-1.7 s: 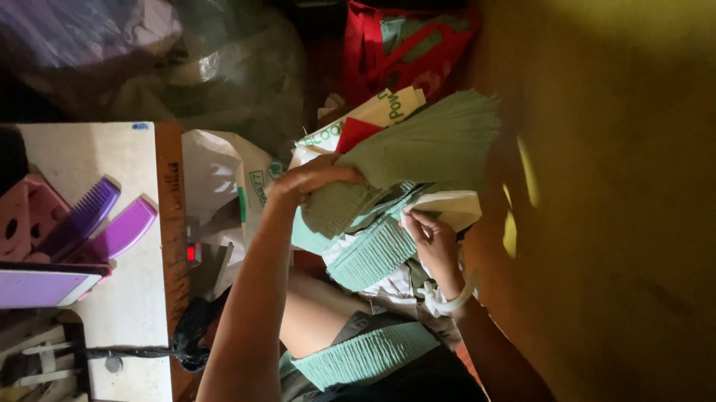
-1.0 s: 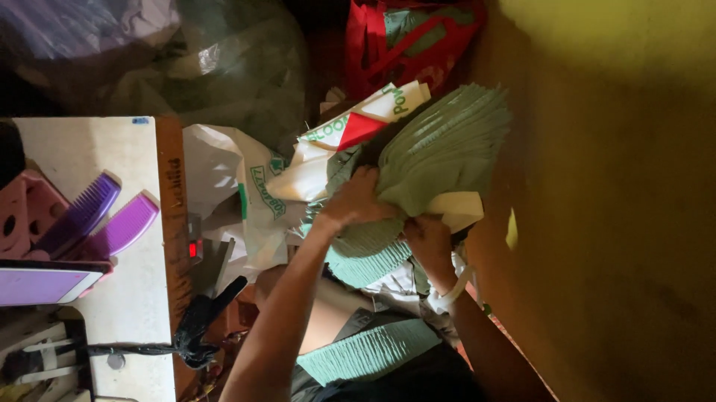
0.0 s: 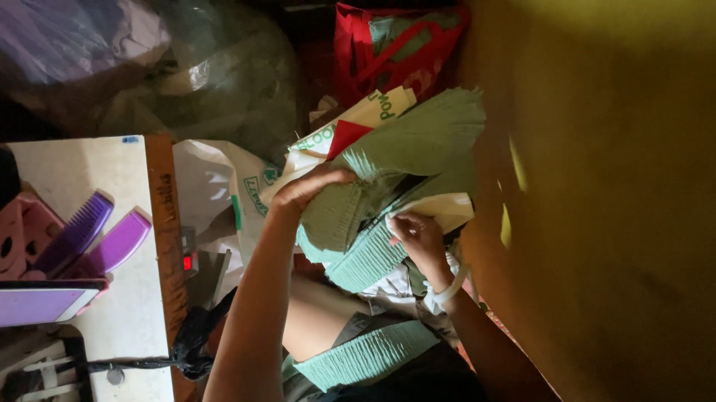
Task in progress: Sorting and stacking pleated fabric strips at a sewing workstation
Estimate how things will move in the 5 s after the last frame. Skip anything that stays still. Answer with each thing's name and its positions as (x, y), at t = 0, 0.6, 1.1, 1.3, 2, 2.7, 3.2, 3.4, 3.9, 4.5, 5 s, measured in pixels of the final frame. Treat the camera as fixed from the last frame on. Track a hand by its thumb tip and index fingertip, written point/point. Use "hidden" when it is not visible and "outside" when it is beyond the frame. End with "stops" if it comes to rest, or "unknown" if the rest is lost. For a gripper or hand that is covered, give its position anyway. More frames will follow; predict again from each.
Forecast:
bundle of green pleated strips: (392, 165) (394, 175) (392, 175) (391, 175) (382, 173) (360, 191) stops
white fabric tie: (393, 226) hidden hidden hidden (327, 158) (392, 216) (394, 208) (331, 162) (367, 197) (372, 192) (373, 185)
left hand: (359, 176)/(353, 164) (353, 157)/(350, 162) (368, 182)/(358, 189) (371, 182)/(363, 184) (321, 138)/(325, 126) (368, 195)/(367, 171) (364, 161)/(368, 172) (325, 123)/(321, 137) (371, 211)/(387, 190) (370, 183)/(358, 203) (386, 178)/(376, 186)
right hand: (389, 221)/(386, 223) (388, 224)/(395, 220) (385, 222)/(384, 206) (385, 219)/(384, 205) (379, 209)/(376, 193) (415, 220)/(415, 209) (400, 200)/(397, 189) (391, 194)/(392, 184) (378, 186)/(374, 179) (397, 194)/(399, 181) (380, 190)/(385, 206)

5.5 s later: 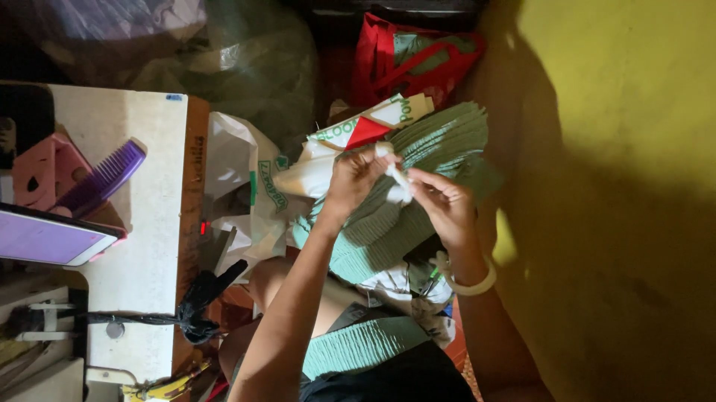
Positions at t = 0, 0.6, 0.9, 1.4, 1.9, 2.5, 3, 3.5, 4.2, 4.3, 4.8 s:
white fabric tie: (396, 179) (391, 178) (378, 187) (382, 179) (385, 185) (401, 185) (377, 148) (386, 172) (383, 172) (383, 169) (380, 175)
left hand: (396, 158)/(400, 158) (364, 122)/(377, 124) (308, 99)/(318, 102) (295, 88)/(307, 92) (368, 156)/(344, 176) (397, 176)/(394, 171) (393, 179)/(397, 182) (391, 165)/(385, 171) (382, 187)/(388, 171) (383, 184)/(390, 176) (391, 197)/(376, 189)
right hand: (409, 187)/(410, 171) (436, 169)/(415, 190) (453, 218)/(457, 244) (466, 231)/(471, 253) (430, 222)/(422, 231) (433, 171)/(424, 172) (385, 155)/(383, 127) (402, 171)/(400, 170) (390, 183)/(390, 182) stops

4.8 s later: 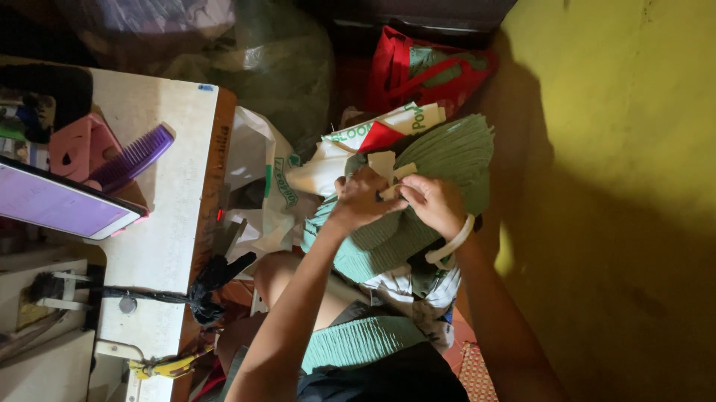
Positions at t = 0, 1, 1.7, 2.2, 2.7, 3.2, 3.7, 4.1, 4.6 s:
bundle of green pleated strips: (405, 190) (405, 190) (393, 163) (392, 162) (385, 168) stops
white fabric tie: (392, 179) (379, 153) stops
green thread snips: hidden (446, 269) hidden hidden hidden (452, 320) (469, 302) (481, 289) (412, 303)
green pleated fabric strip: (365, 341) (365, 341) (365, 341) (365, 341) (360, 346) (334, 369) (364, 355) (401, 294) (411, 237)
left hand: (401, 201)/(386, 192) (371, 236)/(357, 219) (361, 177)/(371, 160) (380, 219)/(381, 175) (347, 356)/(341, 346) (337, 378)/(342, 362) (347, 392)/(358, 351) outside/(293, 393) (297, 305)/(298, 306)
right hand: (405, 191)/(403, 186) (479, 165)/(503, 145) (443, 173)/(443, 138) (471, 178)/(476, 121) (364, 349)/(360, 314) (445, 307)/(433, 293) (412, 326)/(404, 319) (513, 216)/(529, 213) (487, 177)/(510, 161)

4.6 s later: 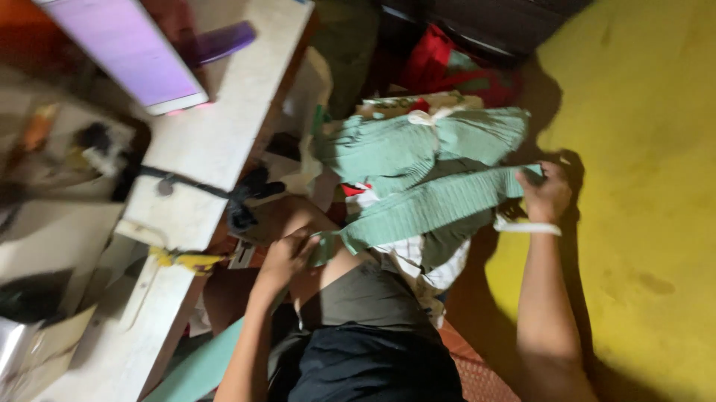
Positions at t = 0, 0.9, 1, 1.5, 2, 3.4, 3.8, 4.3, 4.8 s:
green thread snips: (441, 257) (319, 251) (334, 243) (361, 241) (372, 253) (567, 181) (558, 178) (355, 244) (372, 251)
green pleated fabric strip: (201, 366) (235, 328) (233, 331) (219, 347) (213, 348) (452, 214) (434, 205) stops
green pleated fabric strip: hidden outside outside outside outside (259, 336) (234, 333) (230, 328) (236, 334)
left hand: (324, 240)/(320, 246) (323, 240)/(321, 232) (322, 241)/(320, 235) (320, 242)/(318, 242) (323, 231)/(317, 235) (301, 274)/(285, 288) (329, 233)/(323, 237) (330, 236)/(327, 242) (345, 245)/(343, 257)
right hand: (518, 169)/(542, 158) (304, 235)/(331, 224) (326, 245)/(357, 233) (366, 251)/(373, 242) (371, 259)/(377, 236) (553, 171)/(562, 185) (541, 168)/(561, 176) (352, 256)/(362, 240) (348, 257)/(357, 242)

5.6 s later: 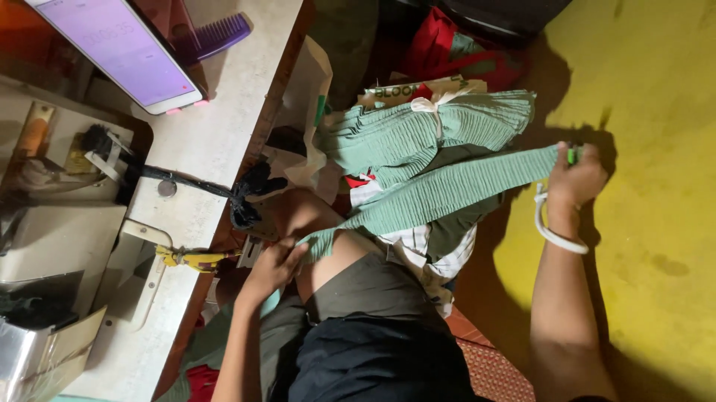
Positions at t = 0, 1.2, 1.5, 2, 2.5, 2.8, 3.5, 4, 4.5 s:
green thread snips: (572, 154) (549, 151) (379, 234) (354, 233) (526, 181) (608, 170) (447, 203) (347, 233) (473, 195)
green pleated fabric strip: (453, 190) (430, 194) (430, 194) (430, 194) hidden hidden hidden hidden hidden
green pleated fabric strip: (313, 246) (284, 298) (225, 328) (219, 331) (370, 276) (464, 232) (425, 191) stops
green pleated fabric strip: hidden outside outside outside (210, 368) (271, 344) (235, 327) (226, 336) (368, 256)
green pleated fabric strip: hidden hidden hidden hidden hidden hidden outside outside (171, 359)
left hand: (306, 249)/(296, 269) (312, 242)/(295, 263) (315, 237)/(312, 265) (312, 241)/(310, 268) (326, 324)/(332, 308) (287, 328)/(287, 333) (319, 237)/(316, 244) (320, 239)/(319, 244) (343, 287)/(338, 271)
right hand: (565, 141)/(581, 151) (520, 145)/(564, 140) (379, 238)/(383, 217) (354, 245)/(359, 227) (497, 178)/(505, 178) (595, 156)/(600, 170) (427, 204)/(440, 197) (350, 248)/(352, 232) (450, 183)/(453, 197)

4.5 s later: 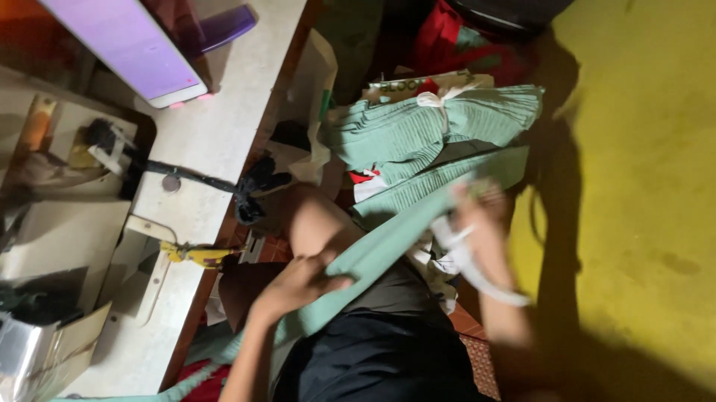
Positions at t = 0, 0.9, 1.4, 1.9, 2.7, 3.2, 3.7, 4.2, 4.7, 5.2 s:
green thread snips: (481, 192) (510, 179) (348, 233) (454, 210) (547, 168) (511, 162) (532, 178) (522, 181) (448, 206) (360, 237)
green pleated fabric strip: (375, 255) (444, 188) (444, 188) (444, 188) hidden hidden hidden hidden hidden hidden
green pleated fabric strip: (171, 360) (285, 286) (301, 282) (368, 260) (447, 188) (431, 190) (442, 189) stops
green pleated fabric strip: hidden hidden hidden hidden (278, 304) (245, 321) (237, 322) (239, 319) (237, 350) (234, 329)
left hand: (348, 285)/(343, 269) (315, 241)/(297, 258) (320, 248)/(306, 265) (353, 284)/(361, 259) (327, 231)/(326, 231) (334, 249)/(329, 238) (320, 246)/(317, 243) (320, 249)/(321, 243) (330, 237)/(327, 237) (333, 239)/(334, 237)
right hand: (457, 180)/(460, 194) (487, 179)/(504, 167) (353, 247)/(350, 228) (438, 211)/(443, 216) (521, 156)/(557, 148) (508, 167)/(515, 151) (527, 179)/(533, 168) (519, 183)/(524, 171) (441, 211)/(454, 207) (361, 250)/(365, 232)

